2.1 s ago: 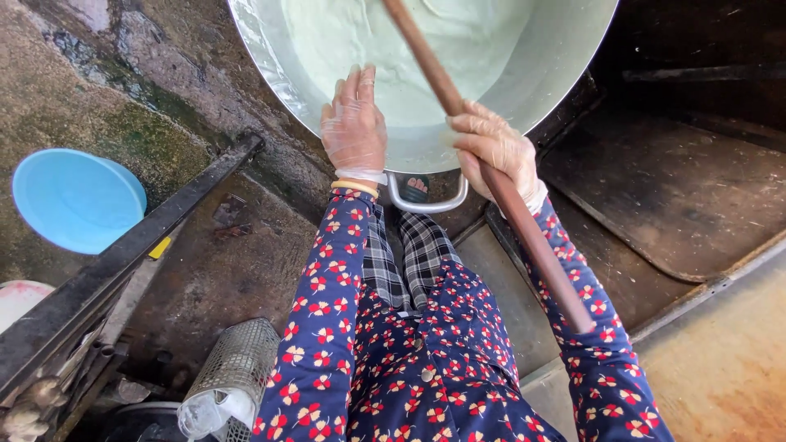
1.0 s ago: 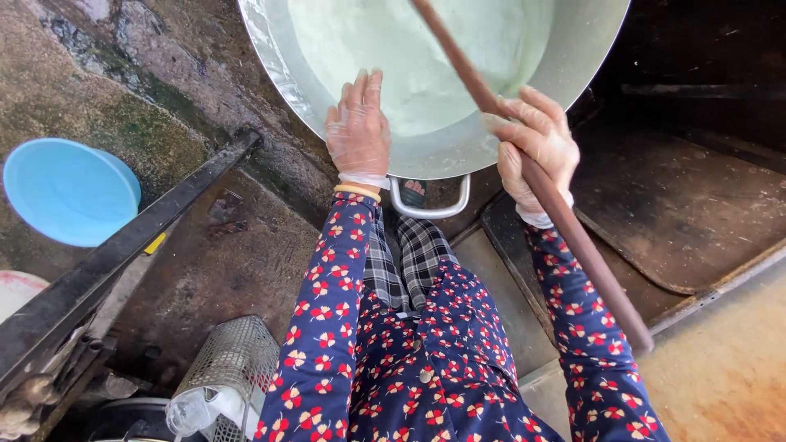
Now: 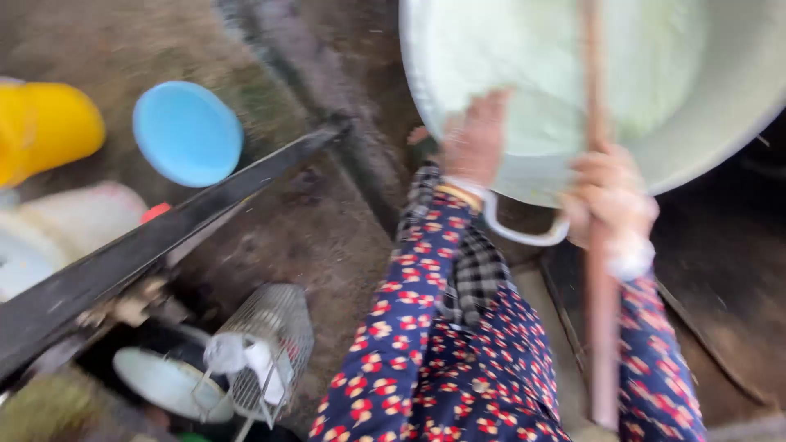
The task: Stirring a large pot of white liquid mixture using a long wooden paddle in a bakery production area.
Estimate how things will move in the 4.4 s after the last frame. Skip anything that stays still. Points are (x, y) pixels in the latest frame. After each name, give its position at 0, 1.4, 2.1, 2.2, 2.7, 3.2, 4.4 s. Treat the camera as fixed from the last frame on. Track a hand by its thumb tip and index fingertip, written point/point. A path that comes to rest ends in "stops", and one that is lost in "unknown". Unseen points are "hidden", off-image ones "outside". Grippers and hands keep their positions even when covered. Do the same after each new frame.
long wooden paddle: (598, 135) (621, 214) (669, 199) (650, 237) (556, 148) (605, 238) (569, 139)
left hand: (487, 123)/(504, 85) (480, 126)/(494, 83) (470, 129)/(478, 105) (506, 173)/(513, 180) outside (562, 227)/(573, 232) (464, 120)/(480, 84)
right hand: (568, 191)/(575, 206) (670, 297)/(630, 287) (652, 251)/(630, 251) (661, 317)/(626, 296) (520, 204)/(519, 197) (624, 327)/(597, 308) (551, 194)/(548, 189)

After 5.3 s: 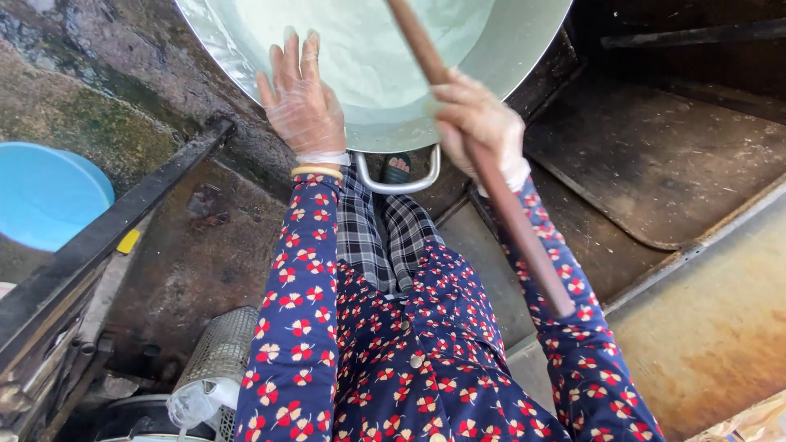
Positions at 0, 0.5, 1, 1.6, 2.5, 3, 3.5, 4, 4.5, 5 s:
long wooden paddle: (435, 71) (464, 147) (515, 113) (499, 131) (417, 114) (428, 134) (448, 161) (489, 163) (497, 126) (456, 78)
left hand: (311, 81)/(308, 30) (321, 85)/(309, 32) (313, 83)/(306, 34) (314, 80)/(310, 31) (315, 83)/(313, 32) (320, 86)/(314, 34) (322, 84)/(314, 35) (326, 87)/(316, 36) (319, 85)/(319, 37) (318, 88)/(317, 41)
right hand: (439, 124)/(435, 114) (501, 178)/(482, 184) (532, 167)/(513, 152) (515, 188)/(496, 178) (441, 168)/(427, 163) (454, 188)/(437, 183) (478, 210)/(459, 206) (514, 211)/(494, 211) (512, 182)/(494, 174) (467, 132)/(455, 134)

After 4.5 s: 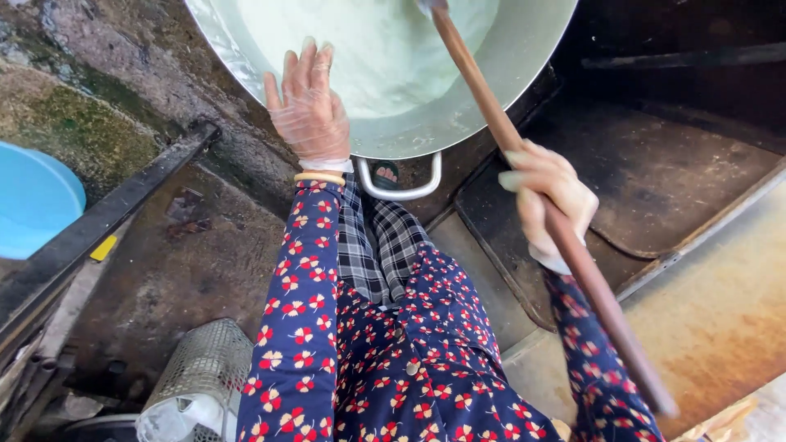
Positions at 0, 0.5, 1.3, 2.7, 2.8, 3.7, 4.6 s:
long wooden paddle: (506, 135) (463, 89) (515, 130) (528, 163) (481, 170) (505, 173) (504, 265)
left hand: (320, 92)/(324, 44) (319, 95)/(322, 48) (319, 92)/(324, 48) (329, 96)/(324, 50) (329, 99)/(324, 50) (332, 103)/(336, 59) (452, 193)/(460, 193)
right hand: (520, 189)/(501, 182) (474, 141)/(461, 142) (531, 178)/(512, 173) (556, 207)/(535, 204) (521, 212)/(498, 213) (547, 208)/(521, 199) outside

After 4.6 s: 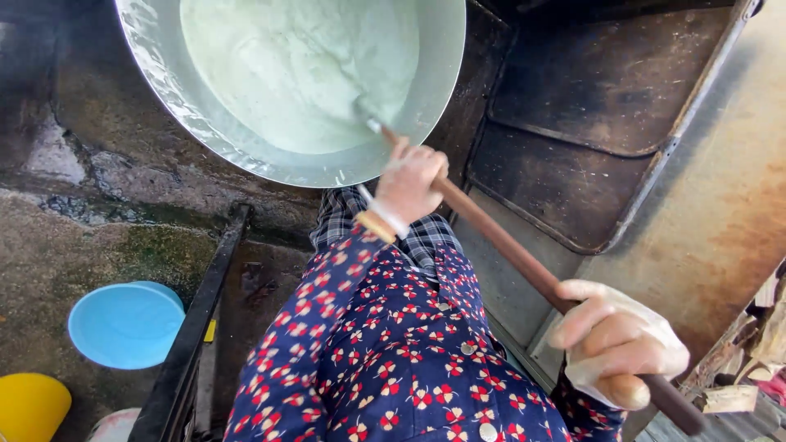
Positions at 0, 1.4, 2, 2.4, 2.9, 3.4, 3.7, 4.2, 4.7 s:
long wooden paddle: (479, 219) (512, 123) (366, 108) (499, 126) (381, 139) (398, 160) (439, 164) (450, 161) (421, 149)
left hand: (434, 179)/(439, 177) (465, 84)/(455, 90) (340, 52)/(328, 56) (473, 88)/(457, 93) (353, 79)/(342, 87) (379, 109)/(366, 114) (425, 114)/(410, 117) (432, 110)/(417, 114) (408, 97)/(396, 94)
right hand: (619, 384)/(581, 361) (704, 214)/(658, 239) (471, 219)/(444, 233) (681, 255)/(632, 256) (492, 250)/(468, 265) (519, 294)/(493, 290) (531, 314)/(499, 303) (549, 306)/(511, 290) (475, 297)/(448, 286)

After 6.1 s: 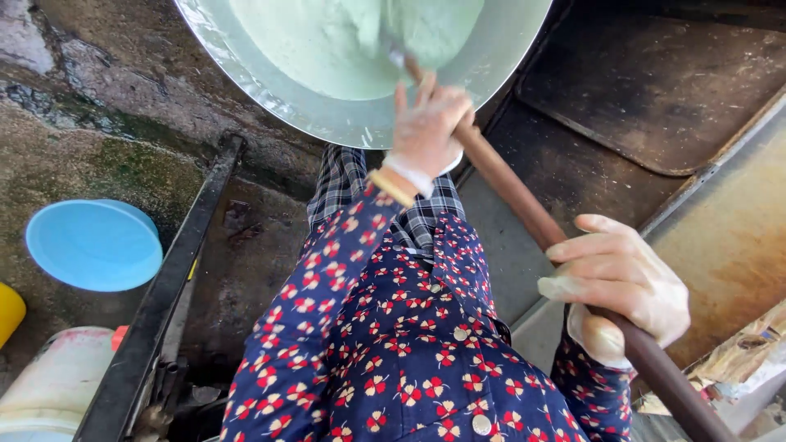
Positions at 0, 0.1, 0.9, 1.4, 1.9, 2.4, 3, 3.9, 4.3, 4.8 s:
long wooden paddle: (504, 180) (464, 182) (468, 183) (490, 156) (421, 119) (544, 164) (483, 85) (513, 67) (519, 165) (514, 61)
left hand: (468, 124)/(462, 120) (422, 134)/(425, 126) (456, 145)/(443, 136) (458, 125)/(479, 112) (495, 352)/(522, 385) (436, 331)/(480, 375) (298, 84)/(317, 80) (311, 77)/(305, 40) (319, 85)/(314, 45) (304, 81)/(297, 39)
right hand: (586, 318)/(546, 287) (533, 294)/(504, 280) (520, 266)/(498, 262) (498, 254)/(492, 254) (418, 199)/(422, 199) (640, 260)/(603, 252) (474, 154)/(463, 149) (506, 124)/(499, 110) (553, 202)/(534, 176) (520, 102)/(511, 99)

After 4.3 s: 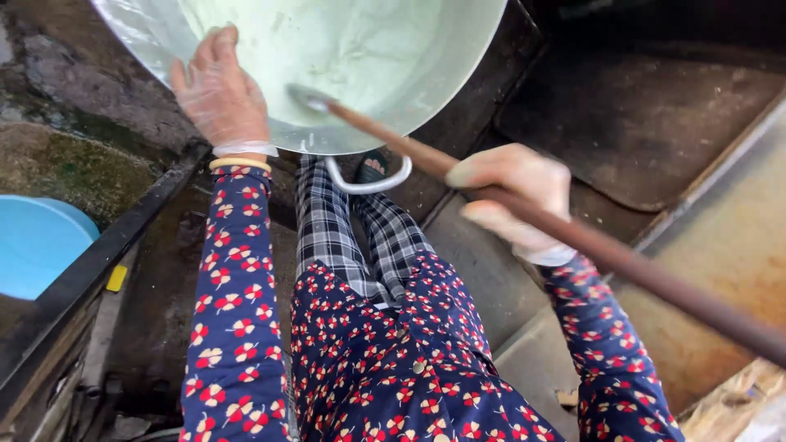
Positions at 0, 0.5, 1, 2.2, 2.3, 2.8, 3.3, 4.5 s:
long wooden paddle: (436, 163) (426, 39) (391, 140) (382, 62) (438, 83) (333, 127) (527, 135) (354, 137)
left hand: (249, 77)/(233, 28) (232, 71)/(213, 18) (259, 74)/(250, 22) (271, 74)/(266, 53) (270, 77)/(261, 46) (258, 77)/(252, 42) (288, 82)/(281, 41) (259, 77)/(255, 48)
right hand: (472, 209)/(458, 181) (435, 88)/(426, 85) (438, 157)/(410, 164) (386, 124)/(386, 127) (436, 141)/(432, 144) (364, 191)/(365, 192) (568, 195)/(534, 205) (391, 170)/(381, 172)

